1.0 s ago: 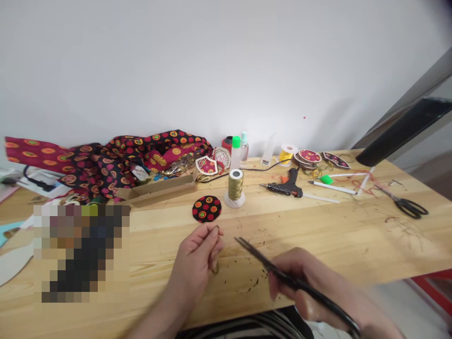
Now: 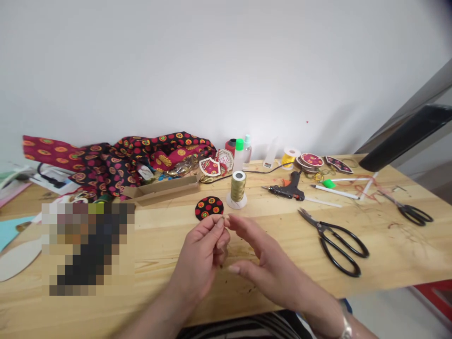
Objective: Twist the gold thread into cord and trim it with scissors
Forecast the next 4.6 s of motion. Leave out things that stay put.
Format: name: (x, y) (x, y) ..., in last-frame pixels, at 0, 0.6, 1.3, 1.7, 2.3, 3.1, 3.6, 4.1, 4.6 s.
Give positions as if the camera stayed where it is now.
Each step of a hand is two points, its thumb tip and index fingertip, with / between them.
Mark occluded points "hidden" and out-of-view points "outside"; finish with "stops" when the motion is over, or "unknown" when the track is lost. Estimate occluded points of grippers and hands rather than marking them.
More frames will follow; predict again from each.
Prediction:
gold thread cord: (222, 262) (223, 248) (229, 239) (232, 238) (234, 237) (236, 238) stops
left hand: (227, 219)/(228, 227) (229, 225)/(231, 231) (234, 229)/(238, 235) (235, 230)/(239, 238) (238, 234)/(241, 240) (237, 232)/(242, 236) (240, 235)/(243, 242) (241, 237)/(241, 254) (241, 237)/(243, 252)
right hand: (233, 265)/(233, 216) (233, 255)/(224, 263) (232, 239)/(229, 238) (238, 234)/(235, 235) (241, 231)/(238, 236) (241, 237)/(240, 242) (240, 236)/(238, 239) (239, 235)/(231, 231) (242, 233)/(237, 236)

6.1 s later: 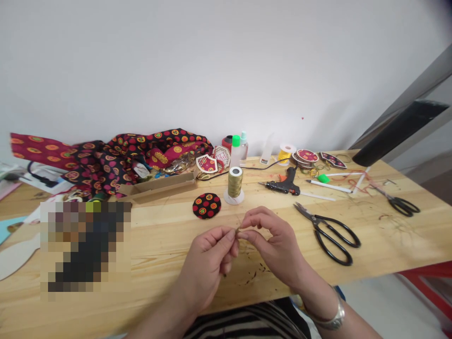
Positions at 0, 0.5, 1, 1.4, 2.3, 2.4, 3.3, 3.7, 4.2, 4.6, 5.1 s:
gold thread cord: (237, 233) (237, 235) (228, 247) (231, 244) (223, 228) (221, 225) (203, 220) (205, 230) (215, 234) (225, 228) (223, 225)
left hand: (240, 231)/(240, 247) (240, 233)/(242, 247) (236, 231)/(241, 237) (230, 228)/(234, 223) (217, 217)/(216, 217) (210, 213)/(209, 215) (157, 211)/(156, 213) (170, 239)/(168, 233) (207, 231)/(213, 217) (224, 231)/(235, 217) (217, 230)/(228, 227)
right hand: (243, 230)/(242, 229) (243, 228)/(242, 238) (251, 214)/(243, 219) (239, 222)/(227, 214) (229, 231)/(226, 245) (231, 230)/(229, 244) (240, 219)/(236, 225) (237, 218)/(234, 225) (231, 223)/(227, 232) (232, 225)/(226, 238) (233, 222)/(227, 230)

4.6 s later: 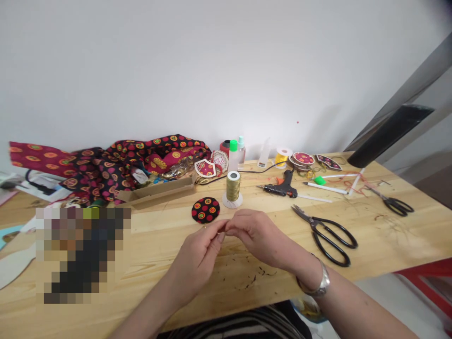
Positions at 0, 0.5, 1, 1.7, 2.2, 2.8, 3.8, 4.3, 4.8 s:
large black scissors: (325, 233) (325, 233) (325, 233) (325, 233) (323, 233) (284, 274) (260, 271) (260, 270) (270, 284)
gold thread cord: (223, 233) (222, 230) (217, 230) (209, 227) (208, 228) (212, 230) (222, 237) (222, 237) (200, 255)
left hand: (223, 236)/(234, 221) (216, 235)/(226, 231) (216, 231)/(221, 232) (210, 229)/(213, 230) (208, 230)/(211, 232) (212, 232)/(216, 232) (222, 239)/(228, 240) (222, 239)/(227, 239) (203, 224)/(206, 226)
right hand: (230, 229)/(225, 242) (232, 226)/(226, 235) (227, 212)/(226, 219) (270, 144)/(262, 148) (334, 242)/(324, 228) (286, 298)/(268, 268) (246, 286)/(244, 279) (247, 275)/(247, 286) (286, 295)/(275, 286)

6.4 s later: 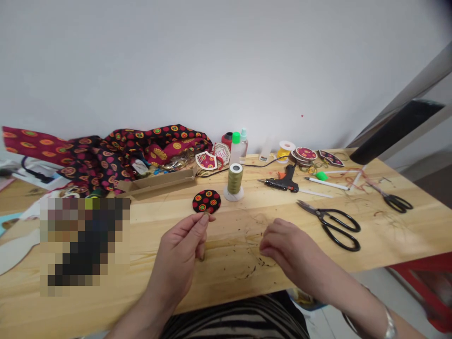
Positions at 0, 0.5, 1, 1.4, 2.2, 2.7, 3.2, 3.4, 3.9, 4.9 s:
gold thread cord: (205, 220) (214, 223) (237, 233) (211, 253) (204, 252) (205, 251) (205, 250) (205, 251) (212, 244) (214, 234)
left hand: (209, 216)/(212, 217) (218, 224)/(225, 225) (238, 235)/(247, 237) (218, 219)/(225, 225) (205, 216)/(213, 219) (204, 216)/(211, 219) (204, 218)/(211, 220) (203, 217)/(209, 220) (218, 208)/(225, 208) (219, 211)/(224, 212)
right hand: (264, 245)/(264, 257) (254, 250)/(254, 258) (239, 233)/(243, 241) (246, 231)/(235, 231) (241, 223)/(239, 230) (231, 249)/(233, 253) (232, 273)/(233, 275) (233, 260)/(235, 266) (228, 218)/(229, 227) (226, 230)/(218, 228)

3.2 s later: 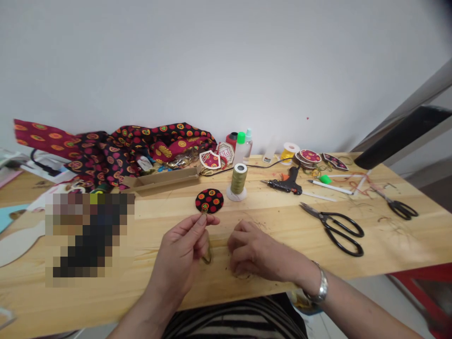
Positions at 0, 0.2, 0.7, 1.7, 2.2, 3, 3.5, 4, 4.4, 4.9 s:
gold thread cord: (208, 249) (208, 249) (215, 243) (218, 233) (217, 235) (220, 227) (221, 227) (231, 229) (233, 235) (234, 229)
left hand: (208, 216)/(215, 219) (207, 216)/(213, 218) (222, 207)/(229, 207) (223, 210)/(228, 212) (221, 210)/(228, 211) (223, 215)/(229, 213) (224, 214)/(229, 213) (232, 225)/(233, 247) (237, 229)/(232, 254) (234, 224)/(244, 232)
right hand: (234, 272)/(235, 275) (235, 259)/(238, 266) (232, 217)/(233, 227) (229, 229)/(221, 227) (235, 224)/(231, 228) (228, 226)/(223, 232) (232, 226)/(225, 223) (231, 229)/(223, 221) (233, 234)/(229, 228) (235, 221)/(240, 227)

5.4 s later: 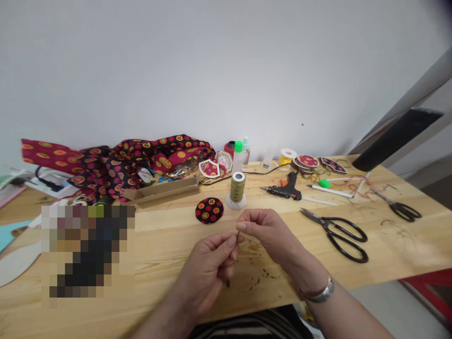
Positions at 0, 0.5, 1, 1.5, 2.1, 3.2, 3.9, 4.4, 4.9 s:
gold thread cord: (237, 238) (228, 242) (224, 245) (219, 224) (209, 220) (227, 233) (227, 231) (218, 239) (219, 240)
left hand: (240, 236)/(244, 242) (233, 235)/(236, 232) (223, 225)/(222, 217) (205, 213)/(204, 210) (177, 219)/(175, 214) (228, 236)/(241, 228) (224, 231)/(231, 229) (151, 212)/(159, 204) (136, 190)/(123, 170)
right hand: (235, 225)/(242, 234) (240, 213)/(230, 215) (221, 225)/(206, 222) (230, 228)/(223, 238) (244, 217)/(240, 228) (237, 229)/(230, 241) (236, 227)/(234, 239) (242, 222)/(241, 234) (242, 225)/(241, 238)

